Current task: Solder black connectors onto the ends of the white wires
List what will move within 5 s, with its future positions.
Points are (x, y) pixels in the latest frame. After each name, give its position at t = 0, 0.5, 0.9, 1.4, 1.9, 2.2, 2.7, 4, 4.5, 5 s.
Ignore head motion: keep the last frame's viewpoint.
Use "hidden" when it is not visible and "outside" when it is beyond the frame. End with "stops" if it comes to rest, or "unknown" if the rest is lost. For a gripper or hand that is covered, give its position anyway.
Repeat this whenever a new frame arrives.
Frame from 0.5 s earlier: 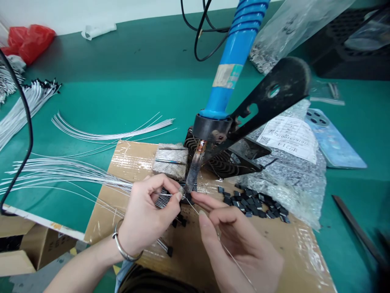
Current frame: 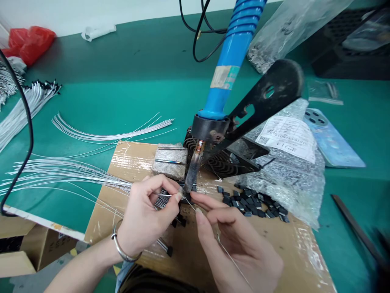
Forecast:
silver solder wire: (220, 243) (219, 243) (220, 243) (218, 243) (214, 243) stops

